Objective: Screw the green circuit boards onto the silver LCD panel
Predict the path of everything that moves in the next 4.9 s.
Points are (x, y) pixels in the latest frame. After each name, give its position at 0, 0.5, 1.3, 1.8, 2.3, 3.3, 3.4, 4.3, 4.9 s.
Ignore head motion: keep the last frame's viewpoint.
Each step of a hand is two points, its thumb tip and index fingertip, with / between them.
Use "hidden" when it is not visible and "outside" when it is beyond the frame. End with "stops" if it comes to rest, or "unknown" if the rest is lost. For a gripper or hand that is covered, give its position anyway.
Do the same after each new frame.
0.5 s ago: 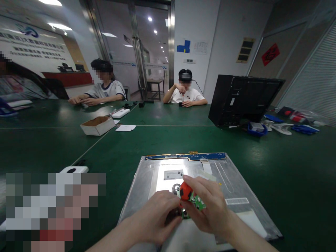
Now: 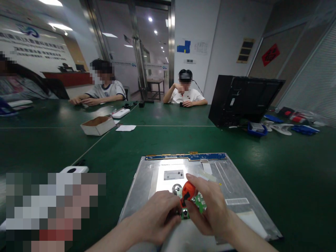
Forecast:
orange and black screwdriver: (187, 193) (188, 194) (188, 193) (186, 196) (187, 196) (189, 195) (190, 194) (223, 165) (212, 163)
right hand: (191, 203)/(187, 178) (192, 203)/(188, 178) (191, 204)/(188, 179) (187, 204)/(186, 182) (193, 203)/(186, 182) (192, 203)/(188, 184) (195, 201)/(191, 182) (224, 161)/(226, 151) (213, 158)/(216, 148)

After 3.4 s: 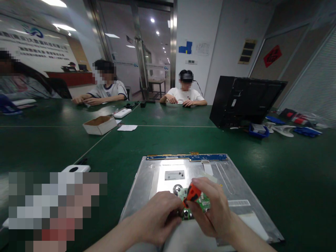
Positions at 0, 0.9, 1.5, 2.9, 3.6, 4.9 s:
orange and black screwdriver: (192, 195) (224, 166) (213, 163) (185, 189) (180, 195) (208, 159)
right hand: (195, 202)/(193, 182) (225, 162)/(227, 152) (214, 159)/(217, 149) (188, 195)/(187, 175) (180, 203)/(178, 184) (207, 158)/(214, 145)

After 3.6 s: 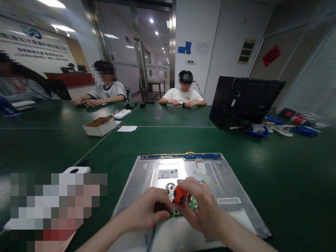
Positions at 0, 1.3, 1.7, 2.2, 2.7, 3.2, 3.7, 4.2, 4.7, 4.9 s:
orange and black screwdriver: (179, 195) (207, 159) (211, 157) (219, 155) (216, 157) (216, 158) (217, 157) (220, 156) (219, 164) (219, 164)
left hand: (168, 217)/(171, 217) (166, 192)/(164, 196) (171, 172)/(171, 172) (194, 180)/(195, 182) (203, 186)/(204, 186) (201, 185)/(205, 186) (200, 186)/(204, 186) (201, 185)/(203, 186) (204, 187)/(203, 186) (204, 186)/(204, 185)
right hand: (179, 203)/(176, 184) (205, 158)/(212, 146) (211, 151)/(213, 147) (219, 149)/(219, 146) (216, 150)/(217, 148) (215, 152)/(216, 148) (217, 151)/(219, 147) (219, 154)/(225, 144) (217, 167)/(225, 152) (216, 168)/(223, 152)

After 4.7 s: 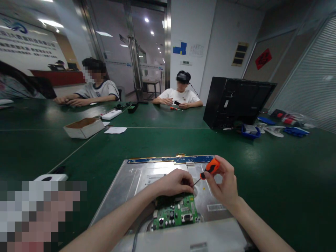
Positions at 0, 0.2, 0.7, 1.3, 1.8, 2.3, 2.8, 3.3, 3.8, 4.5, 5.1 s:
left hand: (194, 194)/(193, 192) (194, 193)/(194, 192) (190, 193)/(193, 191) (191, 193)/(193, 192) (190, 193)/(193, 192) (188, 191)/(193, 190) stops
right hand: (207, 173)/(214, 157) (205, 173)/(212, 157) (206, 174)/(212, 158) (205, 174)/(212, 158) (203, 177)/(208, 157) (201, 177)/(208, 159) (201, 177)/(207, 158) stops

